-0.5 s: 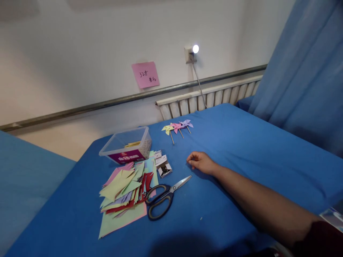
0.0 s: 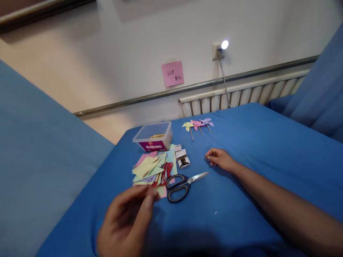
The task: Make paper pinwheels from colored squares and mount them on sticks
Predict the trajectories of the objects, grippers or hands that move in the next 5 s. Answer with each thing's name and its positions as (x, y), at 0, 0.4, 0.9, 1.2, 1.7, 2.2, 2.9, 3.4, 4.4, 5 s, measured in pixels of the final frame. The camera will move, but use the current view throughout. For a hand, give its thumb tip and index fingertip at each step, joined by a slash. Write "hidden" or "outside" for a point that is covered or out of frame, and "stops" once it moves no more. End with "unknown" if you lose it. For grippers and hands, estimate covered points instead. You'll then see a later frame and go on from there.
yellow paper square: (146, 166) (146, 166) (147, 165) (144, 166) (160, 138) (204, 150) (188, 149) (185, 151) (189, 152) (190, 152)
left hand: (145, 201)/(139, 190) (148, 174)/(145, 170) (146, 172)/(144, 176) (143, 167)/(142, 171) (161, 149)/(160, 148) (193, 157)/(198, 159) (186, 149)/(187, 146) (185, 151)/(185, 147) (193, 153)/(193, 149) (196, 155)/(195, 151)
right hand: (207, 158)/(207, 158) (208, 161)/(208, 160) (206, 160)/(207, 160) (206, 160)/(206, 160) (205, 155)/(203, 158) (209, 149)/(203, 147) (193, 151)/(192, 151) (199, 160)/(193, 153) (198, 157)/(199, 159) (198, 157)/(199, 160)

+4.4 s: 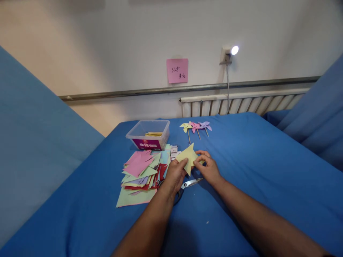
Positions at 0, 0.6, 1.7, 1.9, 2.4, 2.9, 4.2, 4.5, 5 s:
yellow paper square: (188, 157) (188, 157) (190, 156) (190, 160) (195, 170) (195, 158) (193, 162) stops
left hand: (191, 158)/(191, 154) (194, 161)/(192, 155) (190, 159)/(189, 154) (189, 161)/(188, 155) (193, 171)/(192, 165) (194, 162)/(189, 156) (194, 162)/(191, 165) stops
right hand: (195, 162)/(196, 164) (195, 162)/(196, 165) (202, 154)/(201, 150) (205, 151)/(202, 148) (195, 166)/(196, 152) (197, 159)/(199, 154) (198, 158)/(197, 157) (197, 159)/(197, 158) (196, 161)/(198, 158)

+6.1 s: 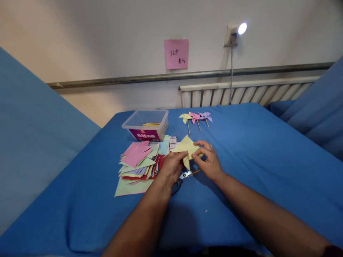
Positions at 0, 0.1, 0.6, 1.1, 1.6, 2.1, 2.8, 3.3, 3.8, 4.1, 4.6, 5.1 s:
yellow paper square: (186, 150) (187, 150) (187, 151) (188, 150) (188, 150) (188, 150) (188, 150) (186, 149) (193, 157) (193, 159) (196, 149) (194, 151)
left hand: (190, 153)/(191, 152) (191, 152)/(190, 152) (191, 152)/(190, 153) (192, 153)/(191, 152) (193, 153)/(191, 153) (193, 153)/(192, 154) (192, 153)/(190, 154) (189, 152)/(188, 154) (191, 161)/(193, 161) (191, 163)/(195, 162) (195, 153)/(195, 149) (195, 154)/(195, 152)
right hand: (194, 155)/(195, 158) (195, 155)/(196, 158) (195, 154)/(197, 158) (195, 155)/(197, 158) (195, 155)/(198, 158) (196, 155)/(198, 158) (195, 155)/(197, 158) (195, 153)/(196, 151) (195, 158)/(194, 145) (193, 162)/(192, 151) (197, 150)/(201, 145) (195, 152)/(199, 146)

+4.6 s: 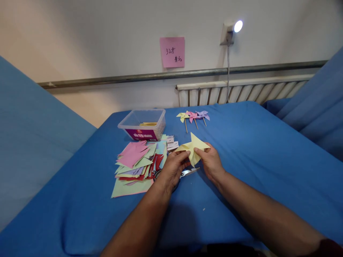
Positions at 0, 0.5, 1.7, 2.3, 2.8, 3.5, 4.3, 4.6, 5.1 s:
yellow paper square: (193, 148) (192, 150) (186, 148) (183, 148) (183, 148) (187, 151) (188, 151) (188, 151) (191, 158)
left hand: (192, 152)/(192, 148) (192, 153)/(192, 151) (185, 150)/(186, 148) (184, 149)/(183, 145) (182, 149)/(181, 143) (189, 152)/(189, 147) (191, 153)/(190, 148) (191, 153)/(191, 149) (191, 159)/(192, 157)
right hand: (195, 148)/(198, 144) (192, 151)/(197, 145) (194, 152)/(197, 140) (188, 160)/(187, 156) (197, 159)/(187, 156) (194, 153)/(195, 156) (193, 154)/(195, 157) (193, 154)/(194, 157) (194, 153)/(194, 144)

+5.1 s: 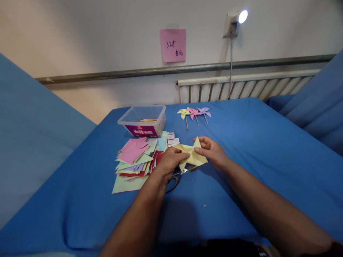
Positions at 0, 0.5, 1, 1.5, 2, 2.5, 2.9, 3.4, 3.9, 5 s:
yellow paper square: (192, 154) (194, 150) (194, 148) (184, 145) (185, 146) (189, 147) stops
left hand: (192, 156)/(193, 154) (193, 152)/(190, 151) (194, 150)/(191, 148) (183, 145)/(182, 142) (186, 148)/(184, 146) (191, 150)/(189, 149) stops
right hand: (195, 149)/(194, 141) (193, 147)/(197, 141) (194, 147)/(199, 141) (197, 148)/(199, 134) (191, 154)/(191, 153) (192, 151)/(194, 153) stops

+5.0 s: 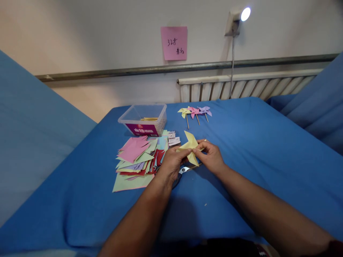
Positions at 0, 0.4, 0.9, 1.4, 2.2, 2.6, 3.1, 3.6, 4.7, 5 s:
yellow paper square: (191, 147) (191, 147) (191, 147) (193, 147) (193, 150) (174, 136) (171, 135) (170, 136) (171, 137) (177, 139)
left hand: (194, 149)/(191, 148) (195, 149)/(192, 149) (194, 149)/(192, 148) (194, 148)/(191, 147) (194, 152)/(189, 155) (175, 138)/(172, 140) (171, 138)/(169, 138) (170, 139)/(169, 138) (172, 138)/(171, 140) (178, 141)/(176, 144)
right hand: (194, 150)/(196, 153) (194, 150)/(196, 153) (193, 150)/(196, 153) (193, 148)/(198, 137) (193, 151)/(195, 142) (195, 145)/(196, 141) (178, 153)/(175, 151) (176, 151)/(171, 148) (190, 148)/(189, 150) (194, 151)/(194, 152)

